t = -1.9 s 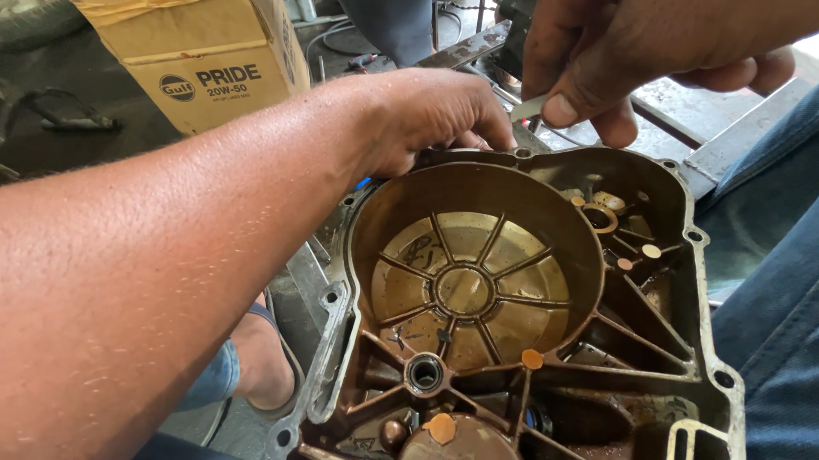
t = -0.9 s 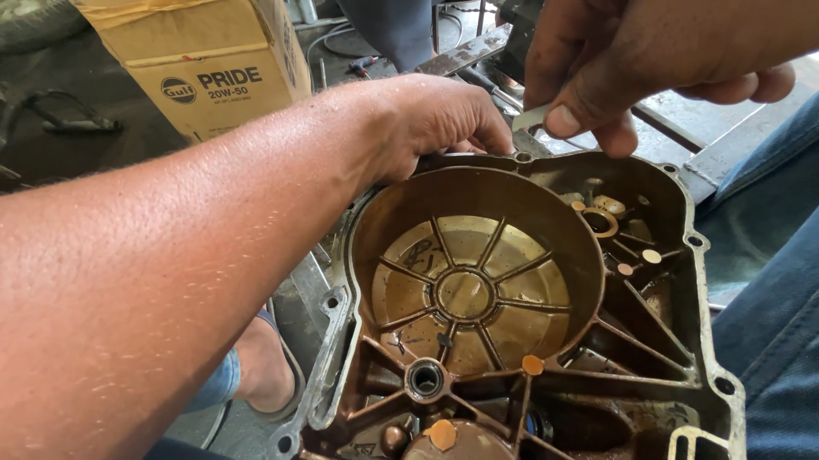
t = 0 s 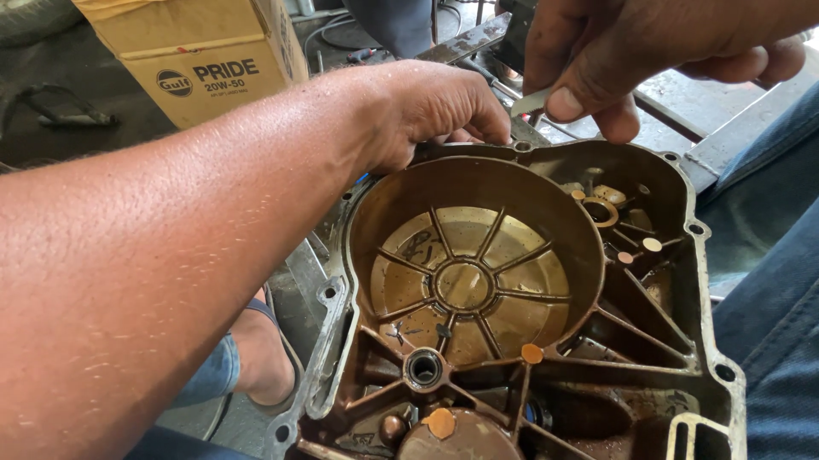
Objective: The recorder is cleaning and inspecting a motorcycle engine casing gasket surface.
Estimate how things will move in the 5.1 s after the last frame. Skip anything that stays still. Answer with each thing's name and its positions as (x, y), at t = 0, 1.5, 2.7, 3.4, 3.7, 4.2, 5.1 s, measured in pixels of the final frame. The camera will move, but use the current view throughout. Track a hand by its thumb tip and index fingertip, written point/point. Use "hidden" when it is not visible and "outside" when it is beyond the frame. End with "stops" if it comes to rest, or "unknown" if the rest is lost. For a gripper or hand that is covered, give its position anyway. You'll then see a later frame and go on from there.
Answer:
left hand: (512, 141)/(507, 140) (549, 135)/(525, 141) (533, 143)/(533, 140) (543, 129)/(518, 137) (542, 128)/(530, 122) (523, 114)/(532, 132) (521, 135)/(524, 141)
right hand: (577, 103)/(561, 78) (578, 111)/(567, 88) (575, 109)/(566, 93) (571, 116)/(565, 93) stops

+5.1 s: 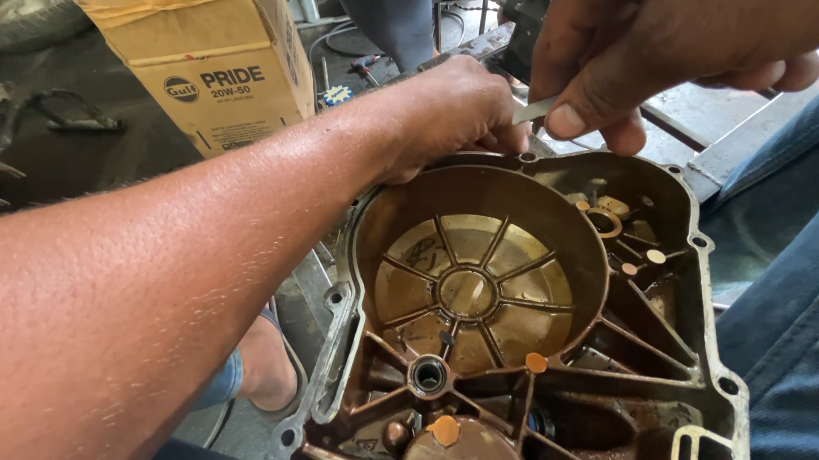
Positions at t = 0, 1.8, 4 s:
left hand: (523, 142)/(526, 148) (516, 147)/(527, 136) (520, 159)/(517, 162)

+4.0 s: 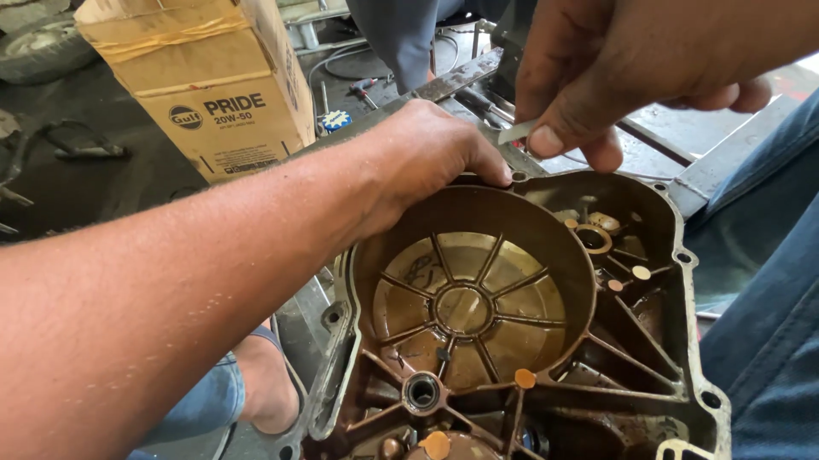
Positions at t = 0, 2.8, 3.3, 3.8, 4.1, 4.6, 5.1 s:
left hand: (505, 172)/(504, 175) (509, 172)/(512, 172) (502, 184)/(501, 182) (501, 184)/(495, 186) (495, 172)/(493, 170) (465, 162)/(491, 172) (499, 155)/(490, 165)

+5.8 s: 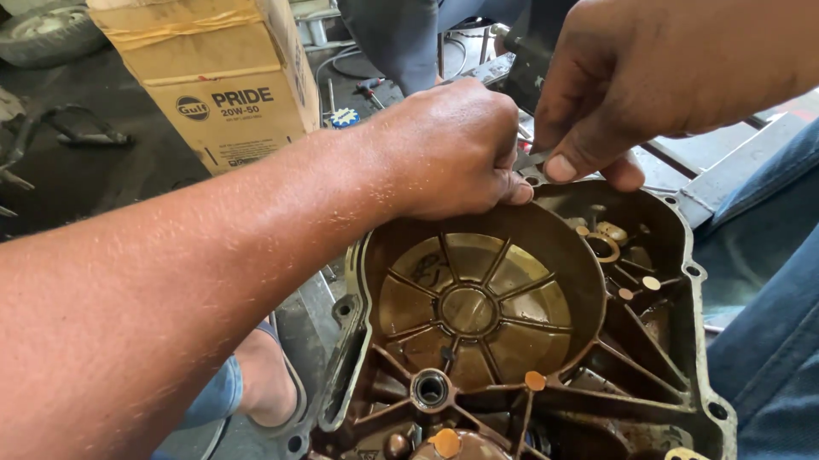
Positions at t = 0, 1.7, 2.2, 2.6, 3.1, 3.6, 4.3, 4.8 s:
left hand: (525, 202)/(490, 177) (530, 206)/(498, 182) (536, 207)/(509, 171) (532, 205)/(501, 179) (531, 204)/(505, 169) (504, 173)/(485, 181) (524, 167)/(525, 195) (525, 165)/(523, 186)
right hand: (563, 182)/(575, 182) (566, 180)/(618, 172) (563, 183)/(615, 180) (558, 177)/(590, 181) (558, 184)/(602, 181) (556, 172)/(601, 171) (557, 188)/(595, 195) (561, 195)/(612, 200)

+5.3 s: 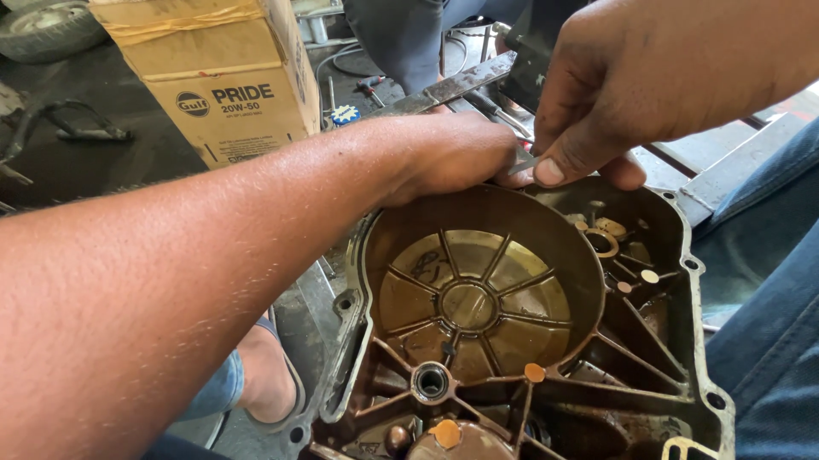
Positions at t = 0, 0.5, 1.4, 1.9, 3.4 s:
small thin metal scraper blade: (523, 166) (522, 161) (518, 185) (517, 184) (529, 183)
left hand: (506, 164)/(505, 184) (513, 174)/(511, 193) (504, 178)/(504, 189) (519, 203)/(510, 199) (520, 204)/(505, 219)
right hand: (551, 188)/(608, 184) (546, 185)/(603, 189) (549, 190)/(582, 195) (545, 203)/(558, 200) (560, 210)/(570, 196)

